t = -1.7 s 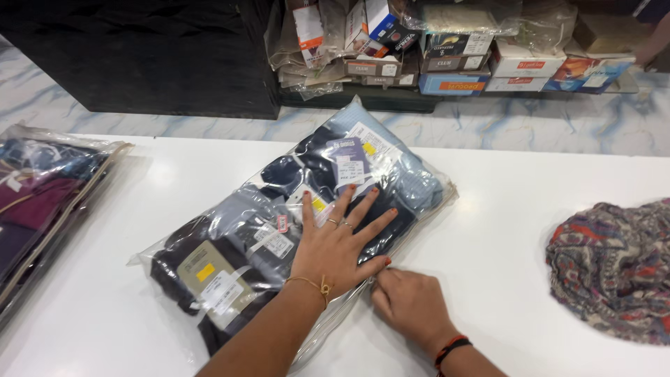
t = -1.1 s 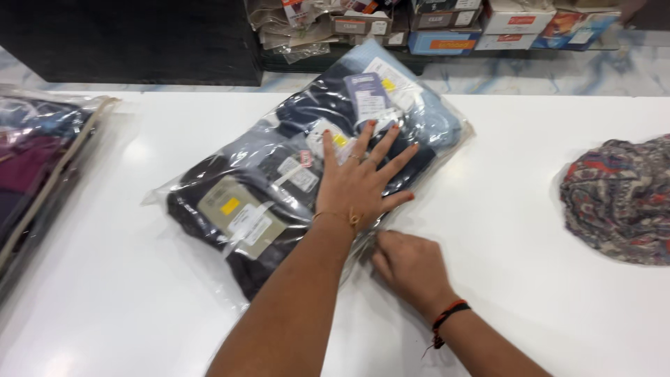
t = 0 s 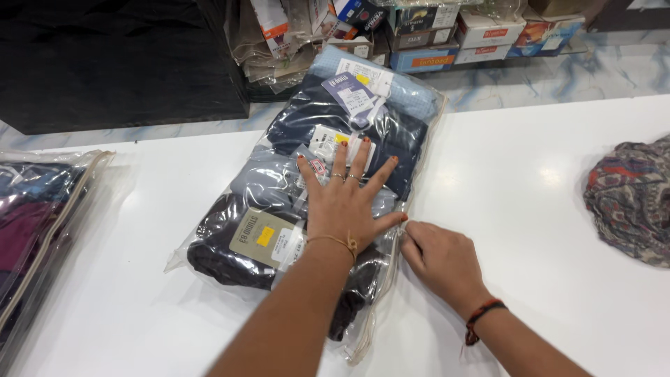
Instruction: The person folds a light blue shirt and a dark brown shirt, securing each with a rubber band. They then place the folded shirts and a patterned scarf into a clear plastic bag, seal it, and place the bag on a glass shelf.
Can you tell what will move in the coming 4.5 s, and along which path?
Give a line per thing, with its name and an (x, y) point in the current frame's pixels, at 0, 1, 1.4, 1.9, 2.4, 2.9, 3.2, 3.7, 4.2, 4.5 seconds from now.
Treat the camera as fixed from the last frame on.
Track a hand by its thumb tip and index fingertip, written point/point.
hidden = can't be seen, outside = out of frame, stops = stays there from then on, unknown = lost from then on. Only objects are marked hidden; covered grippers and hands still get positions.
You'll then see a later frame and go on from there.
clear plastic bag of rolled shirts: (317, 194) (322, 193) (315, 198) (315, 198) (315, 198) (315, 198) (301, 177) (304, 172) (324, 162) (331, 175)
patterned scarf: (632, 202) (632, 202) (632, 202) outside (621, 242) (366, 158) (300, 167) (350, 106) (315, 157) (344, 89)
left hand: (408, 217)/(394, 156) (405, 210)/(391, 164) (501, 225)/(495, 196) (634, 209)/(623, 174) (580, 235)/(567, 214) (337, 107)/(312, 86) (258, 180)/(234, 159) (275, 188)/(252, 150) (291, 201)/(257, 174) (295, 205)/(269, 177)
right hand: (407, 239)/(416, 244) (387, 322)/(389, 325) (513, 242)/(512, 210) (647, 211)/(649, 172) (590, 240)/(590, 213) (350, 107)/(341, 66) (284, 199)/(277, 160) (329, 104)/(338, 79) (311, 165)/(296, 133) (330, 86)/(330, 58)

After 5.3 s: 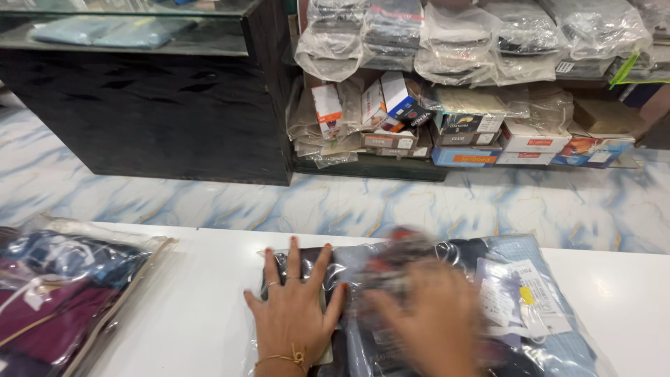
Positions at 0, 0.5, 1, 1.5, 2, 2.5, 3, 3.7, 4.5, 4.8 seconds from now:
clear plastic bag of rolled shirts: (424, 319) (420, 324) (428, 319) (430, 312) (440, 321) (428, 317) (427, 319) (430, 323) (433, 322) (428, 316)
patterned scarf: (406, 283) (477, 275) (472, 252) (351, 280) (363, 276) (483, 300) (495, 235) (487, 244) (338, 364) (309, 251)
left hand: (336, 287)/(325, 239) (302, 279)/(288, 257) (299, 282)/(289, 260) (300, 283)/(293, 256) (303, 283)/(295, 257) (307, 283)/(299, 255) (309, 282)/(305, 254) (300, 282)/(297, 257) (287, 284)/(288, 264) (280, 290)/(284, 265)
right hand: (380, 297)/(416, 264) (459, 270)/(481, 250) (459, 235)/(472, 235) (344, 303)/(355, 278) (344, 305)/(349, 261) (450, 313)/(475, 300) (468, 212)/(489, 208) (461, 228)/(475, 236) outside/(353, 376) (300, 247)/(313, 230)

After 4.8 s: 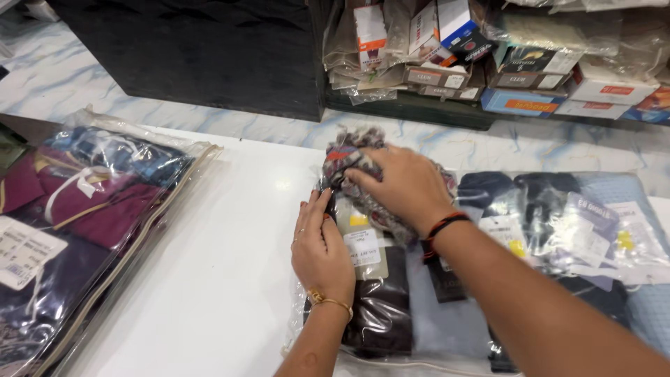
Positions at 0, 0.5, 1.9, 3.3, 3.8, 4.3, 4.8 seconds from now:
clear plastic bag of rolled shirts: (487, 267) (481, 263) (485, 280) (516, 310) (501, 308) (515, 297) (525, 302)
patterned scarf: (372, 178) (422, 201) (547, 240) (658, 296) (658, 253) (450, 220) (425, 249)
left hand: (324, 222)/(328, 197) (356, 221)/(351, 194) (368, 225)/(328, 248) (486, 275)/(462, 229) (380, 246)/(342, 237) (371, 238)/(339, 244) (377, 245)/(347, 242)
right hand: (351, 177)/(364, 162) (420, 224)/(432, 201) (498, 271)/(522, 269) (583, 316)/(615, 271) (647, 248)/(645, 236) (427, 243)/(436, 228) (412, 280)/(431, 280)

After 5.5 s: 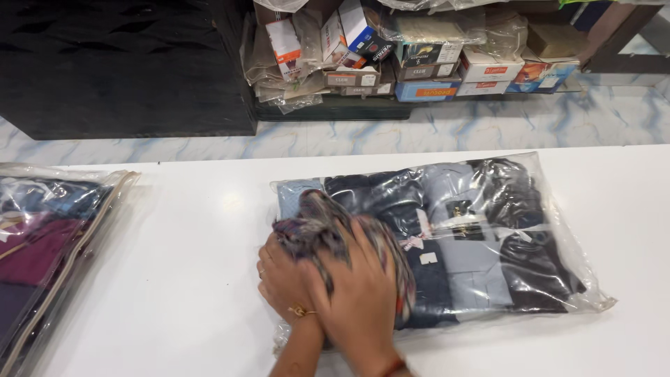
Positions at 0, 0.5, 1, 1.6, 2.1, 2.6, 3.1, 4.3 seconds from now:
clear plastic bag of rolled shirts: (424, 246) (423, 246) (426, 246) (419, 245) (435, 240) (418, 253) (428, 247) outside
patterned scarf: (335, 246) (428, 176) (497, 168) (363, 225) (342, 246) (489, 213) (331, 221) hidden
left hand: (313, 236)/(276, 233) (299, 235)/(275, 240) (307, 231)/(281, 247) (294, 247)/(287, 278) (307, 239)/(308, 270) (300, 246)/(292, 268) (295, 220)/(322, 229) outside
right hand: (313, 275)/(326, 262) (399, 180)/(409, 157) (485, 168)/(493, 161) (363, 254)/(368, 252) (332, 288)/(346, 268) (459, 212)/(486, 198) (256, 305)/(312, 216) unknown

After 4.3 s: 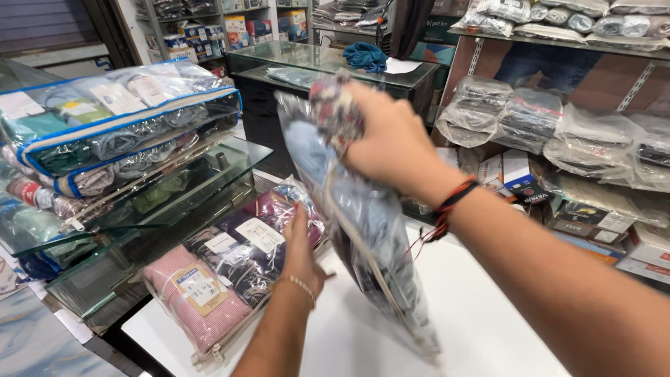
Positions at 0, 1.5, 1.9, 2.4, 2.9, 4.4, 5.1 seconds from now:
clear plastic bag of rolled shirts: (361, 225) (265, 239) (272, 240) (271, 228) (235, 225) hidden hidden
patterned scarf: (337, 113) (282, 173) (271, 176) (288, 229) (360, 264) outside hidden
left hand: (300, 208)/(297, 217) (209, 217)/(179, 227) (204, 222)/(188, 228) (243, 214)/(237, 206) (365, 273)/(369, 255) outside unknown
right hand: (336, 146)/(335, 96) (277, 196)/(274, 173) (273, 194)/(282, 186) (280, 265)/(289, 251) (358, 293)/(360, 275) outside unknown

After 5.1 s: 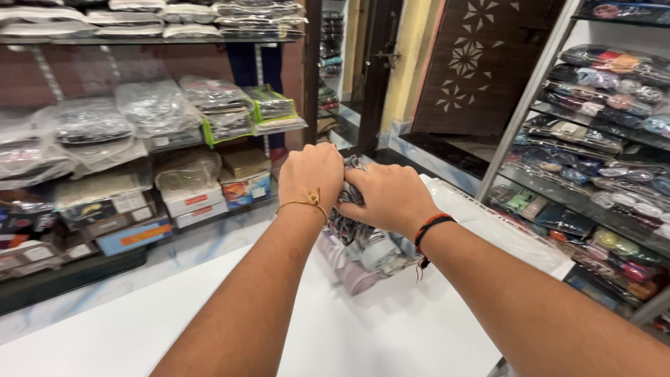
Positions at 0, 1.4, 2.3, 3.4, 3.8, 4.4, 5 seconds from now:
patterned scarf: (352, 199) (471, 241) (469, 182) (226, 331) (241, 282) (203, 255) (204, 351)
empty clear plastic bag: (492, 230) (464, 225) (469, 186) (246, 331) (232, 315) (205, 281) (202, 300)
left hand: (332, 157)/(326, 166) (460, 234)/(443, 224) (425, 180)/(429, 182) (225, 366)/(186, 357) (221, 350)/(181, 334) (189, 333)/(158, 303) (151, 355)/(138, 324)
right hand: (342, 206)/(355, 188) (475, 251)/(463, 230) (467, 191)/(468, 170) (230, 357)/(217, 334) (250, 286)/(248, 274) (192, 263)/(202, 251) outside/(205, 363)

